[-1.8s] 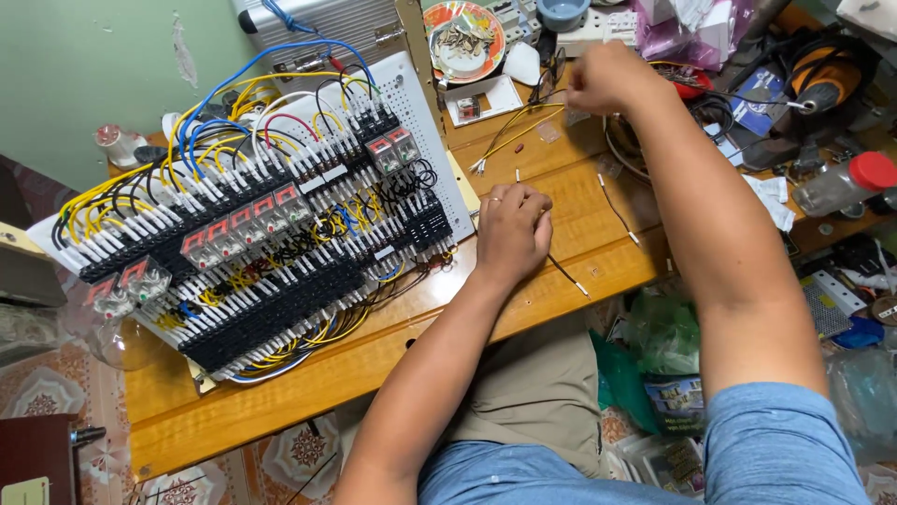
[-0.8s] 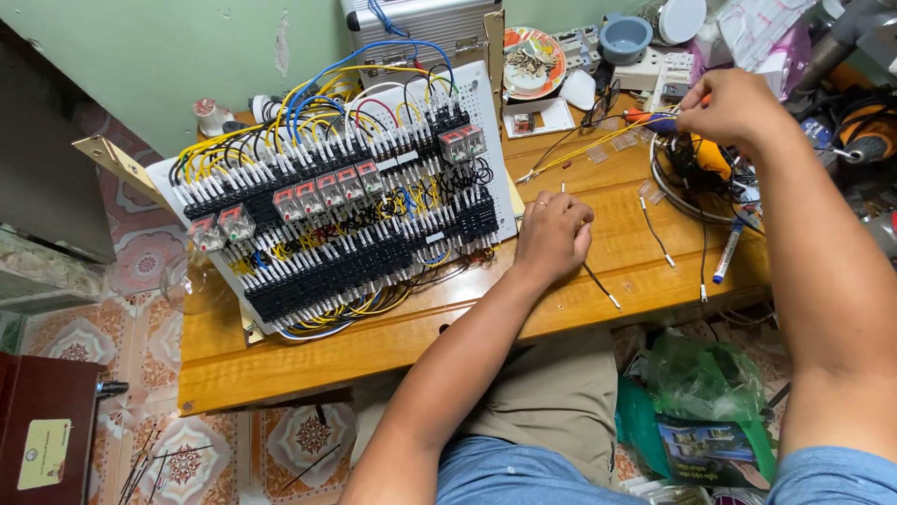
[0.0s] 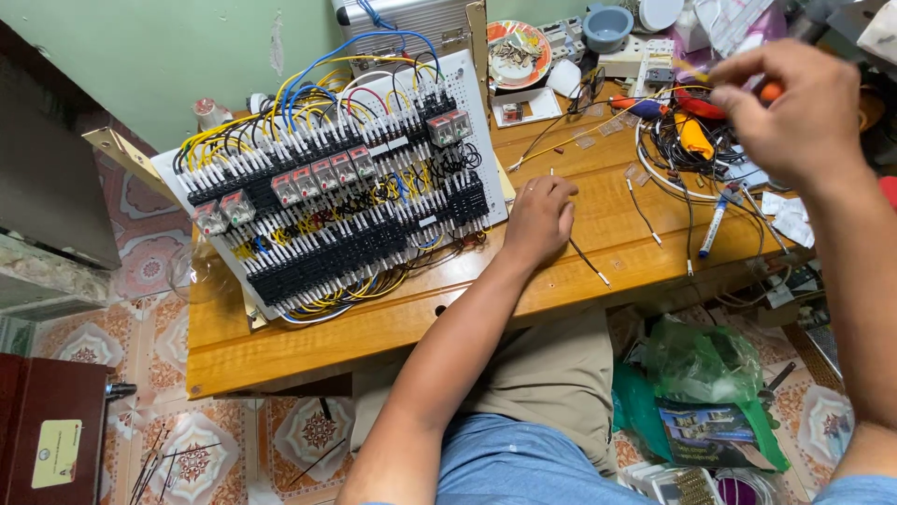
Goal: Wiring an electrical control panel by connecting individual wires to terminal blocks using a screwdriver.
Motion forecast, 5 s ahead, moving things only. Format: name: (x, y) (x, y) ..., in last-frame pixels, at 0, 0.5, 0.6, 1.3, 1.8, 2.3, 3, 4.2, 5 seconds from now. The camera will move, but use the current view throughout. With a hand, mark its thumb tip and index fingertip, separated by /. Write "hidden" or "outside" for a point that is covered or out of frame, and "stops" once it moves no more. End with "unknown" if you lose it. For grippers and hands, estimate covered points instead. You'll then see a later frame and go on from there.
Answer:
orange and blue screwdriver: (769, 93) (705, 311) (706, 310) (702, 360) (724, 364) (742, 384) (711, 314) (667, 308) (685, 309)
yellow wire with white ends: (624, 112) (599, 268) (604, 272) (628, 265) (634, 268) (631, 266) (600, 246) (579, 219) (570, 208)
black wire with white ends: (572, 243) (572, 243) (572, 243) (572, 243) (572, 243) (572, 243) (572, 243) (572, 243) (622, 264)
left hand: (569, 205)/(575, 190) (576, 213)/(595, 197) (600, 240)/(616, 229) (615, 247)/(613, 238) (611, 239)/(604, 231) (596, 219)/(588, 215) (574, 206)/(577, 194) (605, 267)/(601, 268) (611, 258)/(612, 255)
right hand: (716, 92)/(714, 79) (675, 298)/(664, 292) (675, 294)/(667, 289) (672, 328)/(662, 324) (693, 331)/(681, 328) (700, 347)/(693, 344) (669, 291)/(675, 288) (634, 286)/(641, 276) (653, 290)/(657, 289)

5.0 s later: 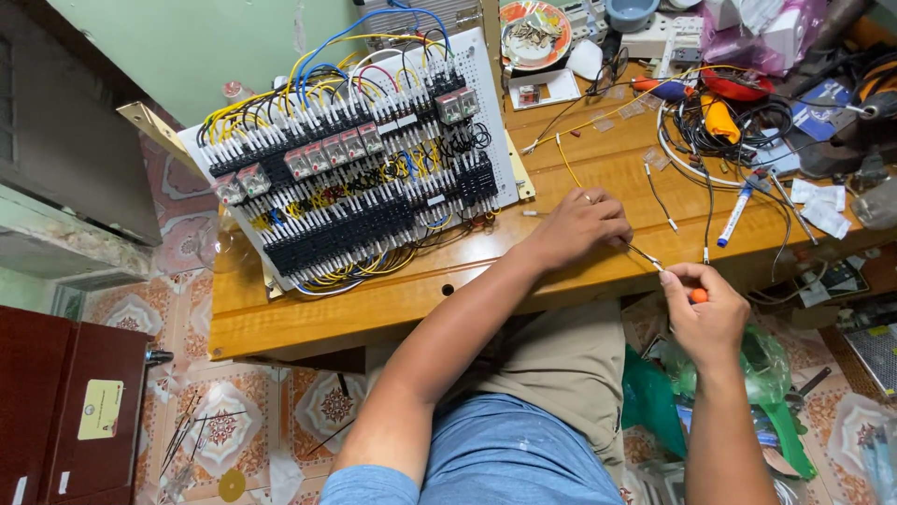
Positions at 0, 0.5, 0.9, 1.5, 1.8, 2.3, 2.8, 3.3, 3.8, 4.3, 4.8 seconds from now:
orange and blue screwdriver: (698, 296) (701, 281) (683, 274) (667, 279) (650, 277) (732, 282) (791, 260) outside (792, 302) (668, 300) (658, 275)
yellow wire with white ends: (582, 189) (609, 214) (613, 210) (629, 201) (648, 207) (635, 191) stops
black wire with white ends: (634, 248) (629, 205) (614, 204) (615, 204) (624, 213) (620, 206) stops
black wire with white ends: (711, 205) (711, 205) (711, 205) (711, 205) (711, 205) (712, 202) (752, 204) outside (658, 235) (625, 207) (613, 197)
left hand: (623, 242)/(625, 239) (610, 199)/(614, 193) (594, 193)/(602, 198) (580, 200)/(586, 199) (582, 206)/(592, 205) (607, 237)/(611, 231) (604, 227)/(605, 222) (602, 206)/(608, 191) (604, 191)/(619, 174) (604, 151)/(607, 147) (615, 140)/(616, 131)
right hand: (666, 275)/(670, 275) (678, 256)/(674, 251) (662, 253)/(663, 246) (639, 261)/(642, 252) (624, 261)/(627, 254) (693, 259)/(712, 262) (771, 235)/(768, 243) outside (711, 297)/(723, 298) (632, 276)/(643, 284) (619, 259)/(633, 232)

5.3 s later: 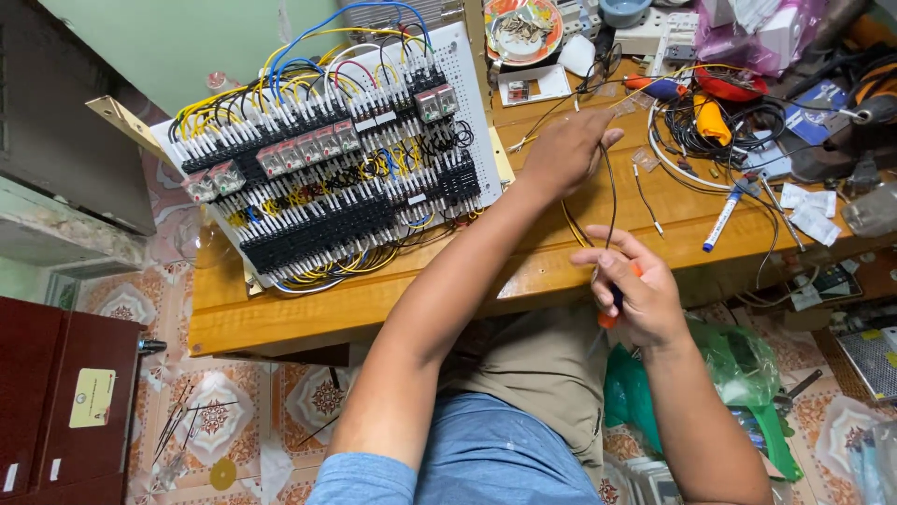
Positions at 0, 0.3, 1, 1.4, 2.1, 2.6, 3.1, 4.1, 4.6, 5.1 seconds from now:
orange and blue screwdriver: (617, 297) (667, 284) (631, 274) (625, 275) (648, 266) (633, 254) (683, 255) hidden hidden hidden
black wire with white ends: (612, 189) (591, 208) (576, 224) (588, 240) (591, 244) (576, 216) (610, 208) stops
left hand: (619, 136)/(615, 113) (601, 162)/(586, 144) (573, 200)/(583, 194) (578, 244)/(585, 234) (581, 246)/(585, 241) (581, 245)/(586, 243) (579, 245)/(582, 243) (579, 241)/(579, 233) stops
right hand: (603, 254)/(594, 233) (626, 263)/(629, 254) (600, 254)/(603, 246) (590, 259)/(604, 247) (614, 256)/(616, 248) (611, 253)/(619, 257) (650, 253)/(658, 254) (732, 214)/(740, 207) (770, 176)/(784, 176) (759, 176)/(778, 136)

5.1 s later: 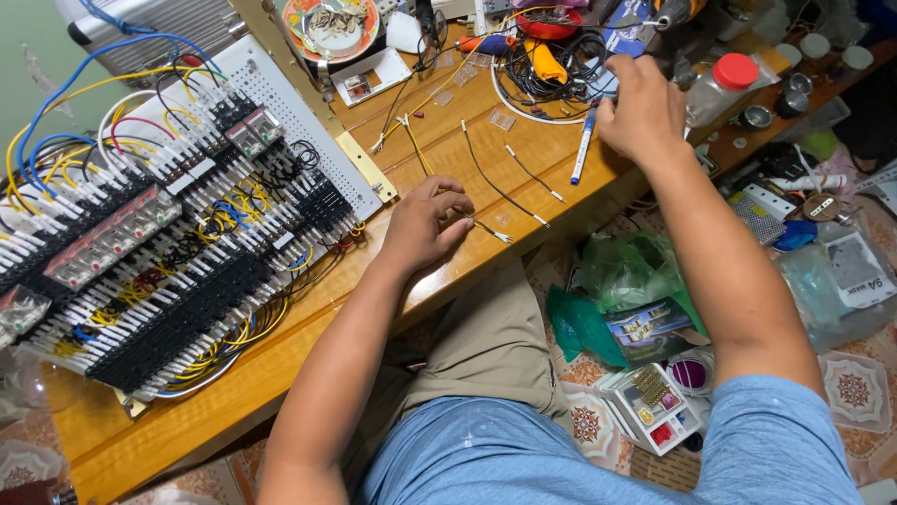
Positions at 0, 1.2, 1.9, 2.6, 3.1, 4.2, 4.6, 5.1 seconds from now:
orange and blue screwdriver: hidden hidden hidden (495, 504) (582, 372) (333, 296) (320, 280) (298, 269)
left hand: (471, 220)/(469, 211) (471, 220)/(469, 214) (462, 214)/(465, 198) (446, 210)/(450, 203) (440, 227)/(444, 219) (329, 278)/(310, 258) stops
right hand: (605, 103)/(608, 61) (576, 75)/(596, 65) (522, 200)/(524, 190) outside (575, 395)/(606, 380) (336, 308)/(353, 310) (328, 289)/(337, 298) (298, 279)/(303, 273)

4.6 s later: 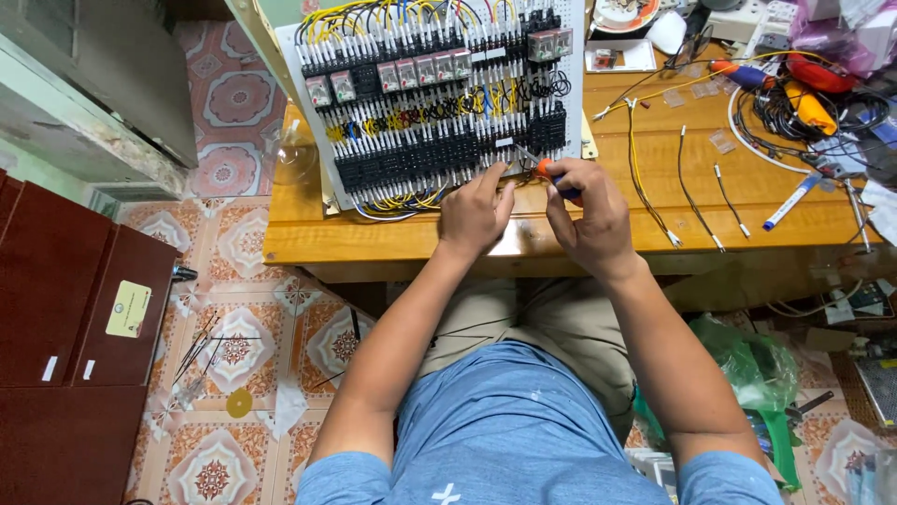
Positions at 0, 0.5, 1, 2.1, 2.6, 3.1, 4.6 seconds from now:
orange and blue screwdriver: (552, 173) (543, 156) (540, 162) (543, 153) (546, 155) (545, 155) (513, 166)
left hand: (511, 189)/(505, 169) (514, 192)/(507, 170) (517, 200)/(505, 190) (503, 187)/(508, 171) (512, 187)/(509, 183) (511, 188)/(509, 188) (506, 192)/(503, 194)
right hand: (550, 185)/(559, 192) (539, 162)/(543, 161) (555, 180)/(539, 168) (549, 170)/(548, 133) (549, 169)/(549, 136) (544, 167)/(551, 132) (522, 178)/(523, 174)

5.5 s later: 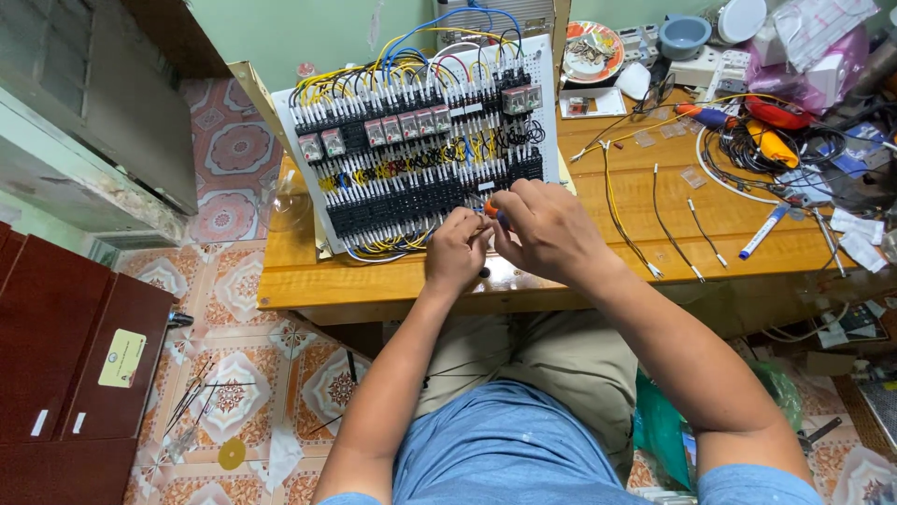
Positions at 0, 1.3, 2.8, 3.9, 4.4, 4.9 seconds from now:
left hand: (489, 230)/(490, 229) (498, 236)/(489, 239) (501, 239)/(496, 247) stops

